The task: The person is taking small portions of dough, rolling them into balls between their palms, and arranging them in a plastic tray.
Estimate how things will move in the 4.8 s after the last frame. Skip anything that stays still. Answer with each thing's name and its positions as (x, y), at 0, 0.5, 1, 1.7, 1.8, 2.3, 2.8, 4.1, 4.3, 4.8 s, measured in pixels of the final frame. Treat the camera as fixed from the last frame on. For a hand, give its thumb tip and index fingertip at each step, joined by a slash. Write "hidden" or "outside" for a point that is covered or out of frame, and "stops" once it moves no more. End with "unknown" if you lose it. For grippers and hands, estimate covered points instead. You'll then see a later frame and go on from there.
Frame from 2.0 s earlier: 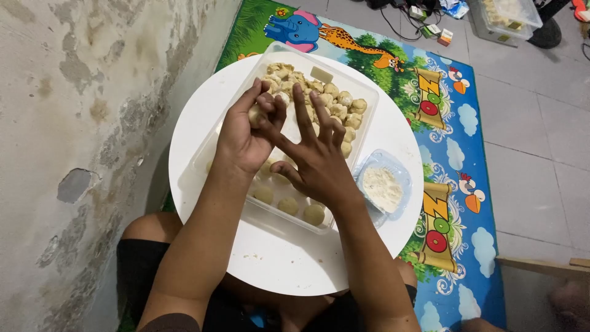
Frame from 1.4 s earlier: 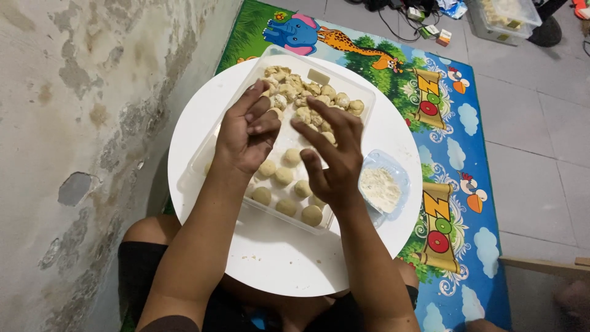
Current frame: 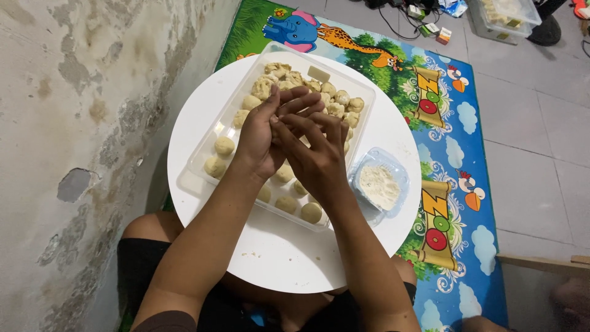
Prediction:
smooth dough ball: hidden (274, 125) (263, 122) (276, 130) (276, 133) (275, 131) (262, 124) (258, 124) (251, 121) (247, 122)
left hand: (271, 88)/(300, 91) (270, 85)/(297, 81) (244, 82)/(276, 76) (264, 84)/(304, 67) (256, 82)/(305, 75) (285, 99)/(302, 67) (264, 90)/(279, 60) (257, 86)/(267, 54) (239, 78)/(261, 57) (237, 77)/(261, 59)
right hand: (276, 137)/(272, 123) (283, 138)/(286, 108) (259, 182)/(270, 108) (270, 144)/(276, 110) (270, 145)/(276, 115) (266, 146)/(280, 113) (274, 159)/(271, 110) (261, 161)/(262, 114) (254, 167)/(259, 116) (267, 167)/(252, 124)

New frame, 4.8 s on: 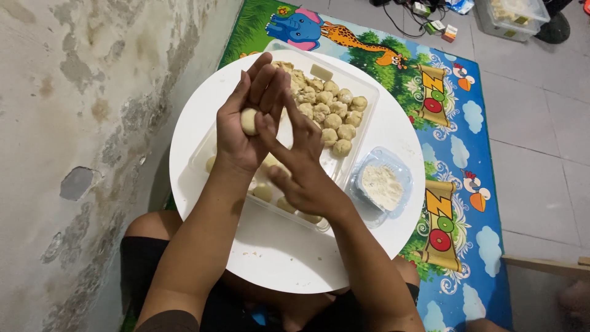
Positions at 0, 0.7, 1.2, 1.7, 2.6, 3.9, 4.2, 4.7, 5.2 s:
smooth dough ball: (250, 121) (261, 123) (253, 122) (252, 121) (269, 133) (327, 169) (326, 169) (328, 175) (328, 175)
smooth dough ball: hidden hidden hidden hidden hidden (299, 153) (299, 152) (295, 152) (310, 163)
left hand: (240, 76)/(264, 58) (250, 79)/(276, 65) (240, 80)/(260, 61) (231, 80)/(256, 66) (264, 86)/(295, 86) (294, 157)/(302, 142) (293, 156)/(298, 144) (278, 148)/(281, 149) (271, 133)/(268, 134)
right hand: (269, 166)/(255, 123) (300, 147)/(281, 106) (273, 162)/(266, 112) (268, 174)/(263, 120) (275, 144)/(268, 113) (333, 174)/(331, 166) (334, 177)/(332, 168) (299, 160)/(289, 144) (314, 172)/(307, 161)

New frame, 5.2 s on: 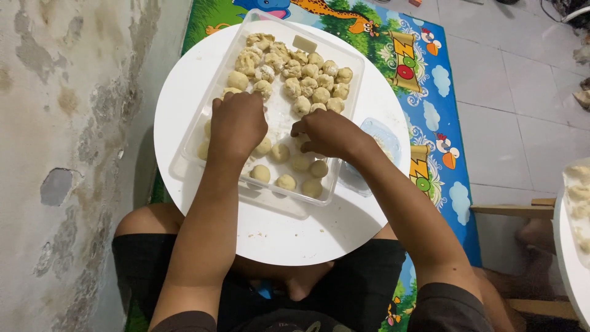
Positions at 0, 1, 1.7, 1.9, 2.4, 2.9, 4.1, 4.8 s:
rough dough piece: (230, 94) hidden (299, 76) (279, 62) hidden hidden hidden (283, 92)
left hand: (259, 112)/(256, 114) (208, 40)/(234, 71) (314, 37)/(319, 48) (282, 37)/(291, 41) (281, 44)/(275, 87) (279, 54)/(292, 66) (246, 47)/(265, 58) (255, 49)/(273, 83)
right hand: (307, 150)/(298, 139) (231, 101)/(237, 98) (295, 81)/(304, 58) (331, 79)/(342, 58) (320, 80)/(318, 80) (308, 92)/(311, 67) (294, 96)/(290, 70) (293, 95)/(295, 83)

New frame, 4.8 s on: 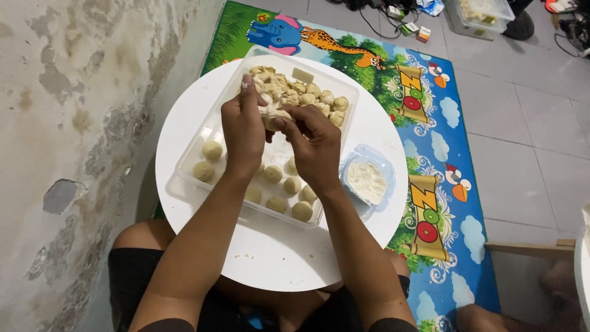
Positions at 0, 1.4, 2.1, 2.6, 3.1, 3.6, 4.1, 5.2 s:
rough dough piece: (275, 118) (295, 134) (311, 137) (300, 131) (305, 125) (304, 121) (300, 128) (300, 143)
left hand: (244, 80)/(262, 110) (285, 95)/(278, 133) (310, 127)/(300, 145) (280, 98)/(292, 127) (300, 118)/(290, 134) (310, 126)/(302, 135) (303, 125)/(293, 139) (292, 96)/(280, 142)
right hand: (278, 120)/(280, 110) (344, 110)/(301, 136) (356, 100)/(314, 131) (310, 101)/(304, 131) (340, 94)/(309, 115) (334, 97)/(322, 137) (319, 97)/(313, 141) (318, 117)/(301, 134)

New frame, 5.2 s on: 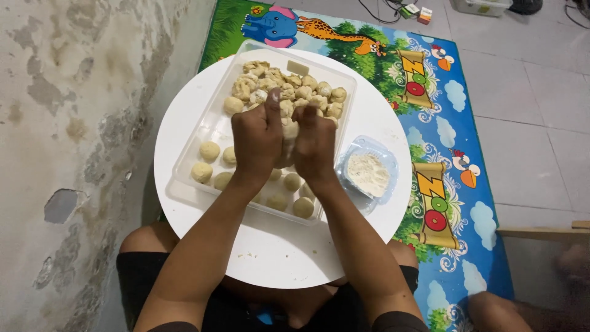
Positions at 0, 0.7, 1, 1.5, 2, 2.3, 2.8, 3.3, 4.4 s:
rough dough piece: (289, 138) (288, 141) (281, 147) (288, 124) (286, 129) (281, 131) (276, 136) (275, 121) (273, 106)
left hand: (276, 91)/(268, 139) (273, 94)/(271, 134) (286, 102)/(276, 132) (265, 91)/(274, 124) (271, 104)/(279, 117) (276, 110)/(279, 124) (275, 103)/(273, 123) (277, 107)/(272, 124) (258, 90)/(264, 117)
right hand: (305, 111)/(291, 129) (309, 94)/(296, 133) (281, 102)/(285, 143) (326, 90)/(298, 131) (282, 103)/(287, 127) (301, 104)/(289, 125) (279, 110)/(284, 137) (279, 106)/(279, 119) (270, 121)/(272, 133)

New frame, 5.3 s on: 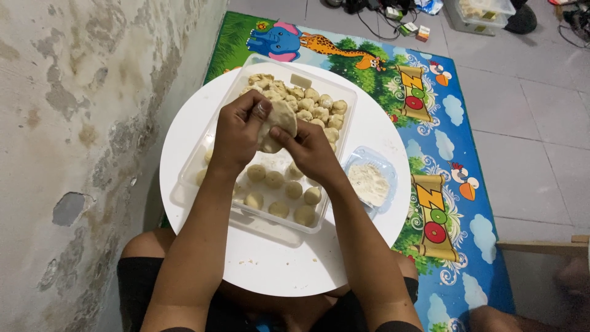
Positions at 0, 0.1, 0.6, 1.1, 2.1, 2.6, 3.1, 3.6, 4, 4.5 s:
rough dough piece: (277, 124) (277, 127) (286, 119) (291, 117) (287, 106) (288, 115) (276, 113) (276, 122) (278, 119) (290, 122)
left hand: (266, 101)/(272, 116) (267, 102)/(271, 118) (287, 114)/(285, 120) (276, 103)/(274, 122) (275, 109)/(276, 119) (276, 101)/(283, 114) (262, 95)/(273, 103) (274, 107)/(276, 115) (263, 102)/(267, 112) (282, 111)/(281, 114)
right hand: (272, 133)/(278, 145) (277, 131)/(280, 129) (292, 113)/(289, 121) (289, 114)/(292, 123) (294, 114)/(290, 116) (282, 124)/(285, 128) (280, 125)/(281, 129) (287, 119)/(288, 126) (293, 111)/(294, 122) (299, 106)/(296, 118)

